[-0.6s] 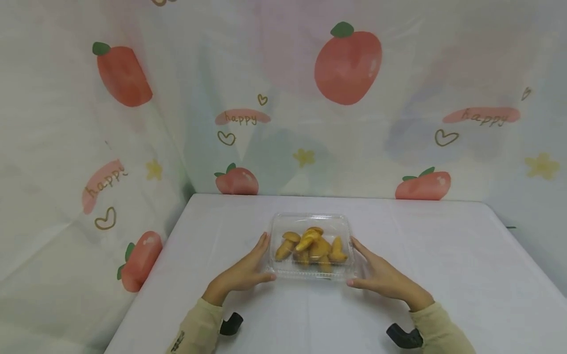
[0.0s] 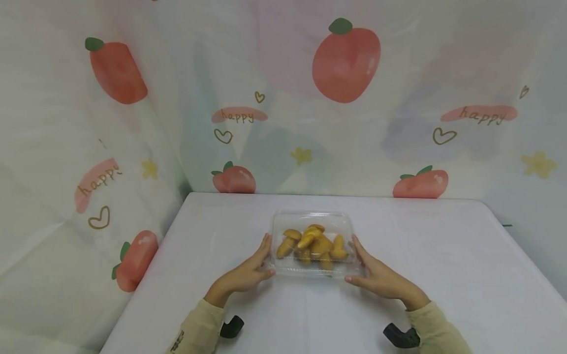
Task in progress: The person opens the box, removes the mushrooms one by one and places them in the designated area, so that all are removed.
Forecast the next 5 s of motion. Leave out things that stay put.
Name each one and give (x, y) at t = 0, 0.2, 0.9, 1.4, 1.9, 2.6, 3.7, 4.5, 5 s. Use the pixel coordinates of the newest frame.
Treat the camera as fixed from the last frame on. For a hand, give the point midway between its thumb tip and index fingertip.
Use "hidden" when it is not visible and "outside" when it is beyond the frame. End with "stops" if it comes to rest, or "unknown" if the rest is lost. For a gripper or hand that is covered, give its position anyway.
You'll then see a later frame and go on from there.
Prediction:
clear plastic clamshell box: (313, 245) (309, 243) (308, 240) (307, 240) (308, 240) (307, 240) (306, 239) (306, 248) (304, 256)
yellow-brown mushroom: (338, 250) (336, 248) (334, 247) (334, 246) (334, 244) (334, 244) (331, 242) (333, 253) (330, 264)
yellow-brown mushroom: (324, 254) (321, 251) (320, 249) (320, 249) (320, 247) (320, 247) (318, 246) (318, 259) (313, 269)
bright yellow mushroom: (308, 238) (306, 235) (305, 234) (304, 234) (305, 234) (305, 234) (301, 233) (301, 242) (297, 250)
left hand: (283, 251) (281, 248) (279, 249) (278, 245) (279, 248) (280, 249) (278, 249) (273, 254) (267, 242)

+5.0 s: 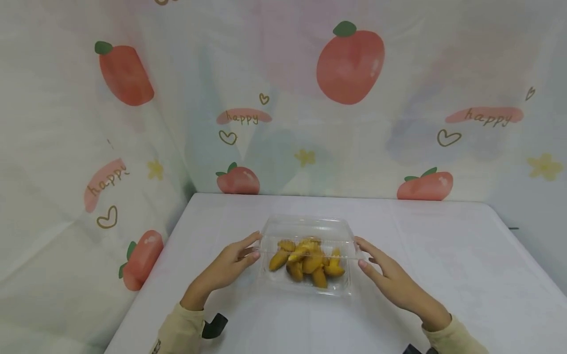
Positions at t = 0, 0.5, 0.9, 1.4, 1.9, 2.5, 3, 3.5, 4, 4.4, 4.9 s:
left hand: (271, 242) (273, 232) (276, 214) (278, 202) (279, 208) (282, 212) (275, 213) (266, 216) (277, 242) (280, 250) (281, 256)
right hand: (365, 249) (365, 238) (363, 223) (358, 212) (358, 214) (357, 219) (361, 220) (363, 228) (359, 235) (359, 239) (354, 244)

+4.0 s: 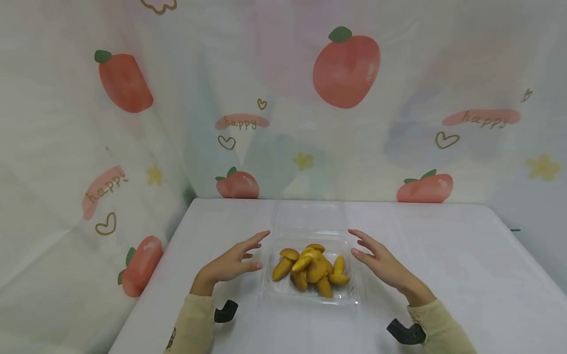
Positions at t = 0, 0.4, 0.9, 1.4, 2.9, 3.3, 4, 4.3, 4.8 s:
yellow-brown mushroom: (339, 272) (339, 272) (339, 272) (339, 272) (345, 246) (359, 247) (369, 244) (367, 239) (371, 239)
left hand: (276, 246) (279, 254) (281, 261) unknown
right hand: (358, 239) (358, 243) (354, 247) (348, 255) (357, 244) (371, 235) (377, 230) (372, 231) (378, 231)

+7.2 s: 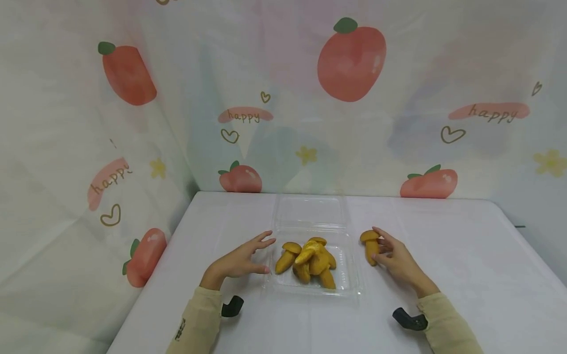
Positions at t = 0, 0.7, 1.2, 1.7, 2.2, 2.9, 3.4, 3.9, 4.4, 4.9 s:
yellow-brown mushroom: (323, 269) (323, 269) (323, 269) (323, 269) (323, 269) (323, 269) (323, 269) (324, 269) (331, 255) (355, 236)
right hand: (382, 241) (386, 236) (382, 230) (367, 234) (344, 250) (336, 260) (331, 266) (331, 268) (339, 252) (362, 233)

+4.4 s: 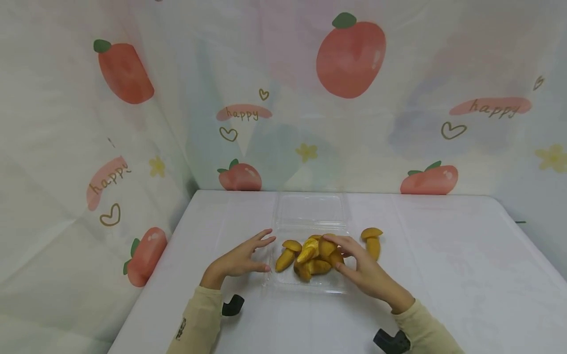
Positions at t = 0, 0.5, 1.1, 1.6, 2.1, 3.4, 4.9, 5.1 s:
yellow-brown mushroom: (331, 253) (355, 234) (379, 224) (389, 227) (394, 229) (398, 245) stops
right hand: (339, 249) (362, 231) (386, 224) (396, 223) (401, 225) (405, 238) stops

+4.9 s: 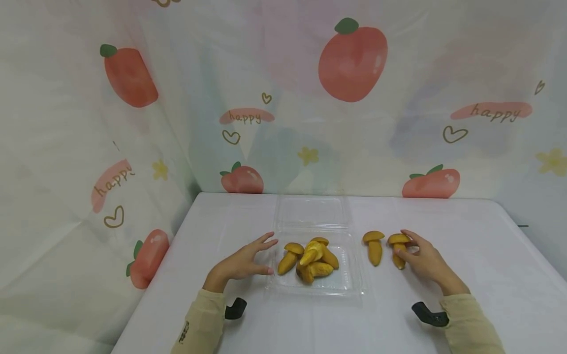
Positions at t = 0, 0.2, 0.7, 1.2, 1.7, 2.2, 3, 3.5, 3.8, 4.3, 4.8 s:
bright yellow mushroom: (312, 253) (312, 253) (312, 253) (312, 253) (312, 253) (312, 253) (312, 253) (312, 253) (311, 252) (315, 252) (325, 234)
right hand: (406, 240) (408, 239) (417, 234) (407, 230) (383, 231) (363, 237) (331, 244) (320, 251) (316, 258) (326, 260) (342, 243)

